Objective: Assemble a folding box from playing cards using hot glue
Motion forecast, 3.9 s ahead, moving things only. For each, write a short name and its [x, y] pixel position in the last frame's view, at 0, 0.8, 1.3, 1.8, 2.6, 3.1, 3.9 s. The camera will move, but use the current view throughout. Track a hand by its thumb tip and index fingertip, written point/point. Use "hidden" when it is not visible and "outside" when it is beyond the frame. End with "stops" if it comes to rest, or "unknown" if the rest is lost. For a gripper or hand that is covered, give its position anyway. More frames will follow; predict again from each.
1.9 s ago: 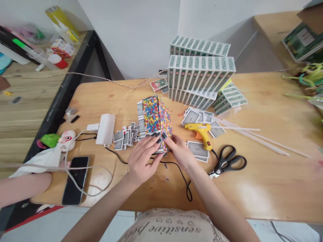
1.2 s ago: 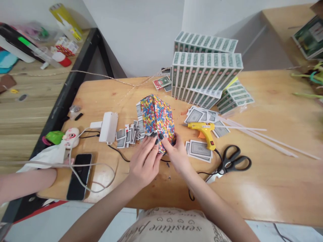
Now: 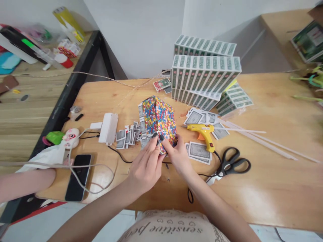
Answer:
playing-card box with colorful panels: [157, 124] [163, 125] stops
left hand: [161, 154]/[162, 149] [167, 157]/[167, 150] [168, 157]/[167, 151] [168, 158]/[166, 152] stops
right hand: [162, 137]/[168, 134] [167, 140]/[175, 134] stops

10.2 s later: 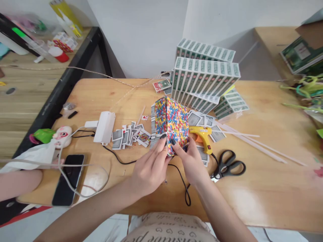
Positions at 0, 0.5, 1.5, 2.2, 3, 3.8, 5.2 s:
playing-card box with colorful panels: [170, 125] [167, 125] [153, 123] [155, 124] [155, 124] [158, 123] [152, 128]
left hand: [167, 157]/[170, 150] [166, 160]/[169, 150] [153, 148]/[159, 134] [153, 151]/[159, 132] [152, 150]/[160, 140] [154, 147]/[160, 138] [156, 129]/[151, 135]
right hand: [174, 141]/[177, 134] [171, 144]/[175, 133] [172, 139]/[169, 137] [165, 150]/[158, 136] [171, 147]/[165, 136] [174, 147]/[170, 138] [170, 154]/[176, 157]

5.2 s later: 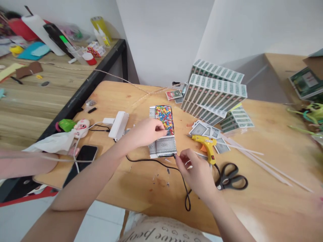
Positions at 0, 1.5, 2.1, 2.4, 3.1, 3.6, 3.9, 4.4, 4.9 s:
playing-card box with colorful panels: [163, 131] [162, 132] [164, 128] [165, 127] stops
left hand: [166, 132]/[161, 137] [169, 136]/[158, 144] [163, 136]/[163, 138] [164, 133]/[161, 137] [168, 146]/[171, 137] stops
right hand: [177, 157]/[182, 161] [172, 153]/[172, 145] [175, 147]/[173, 138] [175, 146]/[171, 136] [178, 144]/[172, 139] [177, 145]/[174, 139] [177, 147]/[176, 137] [177, 148]/[174, 137] [176, 149]/[173, 136]

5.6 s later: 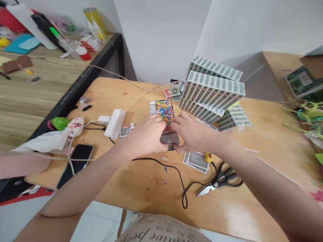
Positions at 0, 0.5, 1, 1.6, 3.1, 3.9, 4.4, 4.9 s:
left hand: [167, 144]/[167, 133] [165, 131]/[163, 135] unknown
right hand: [175, 146]/[172, 134] [175, 145]/[170, 133] [175, 146]/[170, 135] [178, 148]/[174, 137] [181, 148]/[177, 138] [179, 147]/[174, 141] stops

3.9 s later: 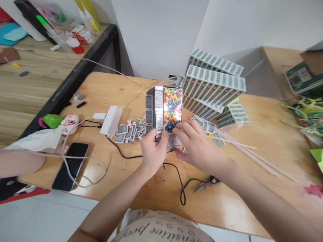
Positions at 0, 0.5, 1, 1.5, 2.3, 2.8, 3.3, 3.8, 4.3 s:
left hand: [167, 131]/[166, 140] [166, 128]/[165, 138] [165, 125]/[164, 133] [167, 132]/[156, 114] [166, 141]/[167, 133] [165, 141]/[165, 132] [165, 141]/[166, 133] [166, 137]/[168, 131] [165, 138]/[166, 133]
right hand: [178, 145]/[173, 138] [177, 145]/[172, 139] [177, 141]/[174, 140] [176, 139]/[173, 131] [175, 139]/[175, 130] [175, 139]/[173, 131] [176, 141]/[172, 132] [176, 140]/[171, 133] [178, 144]/[174, 131]

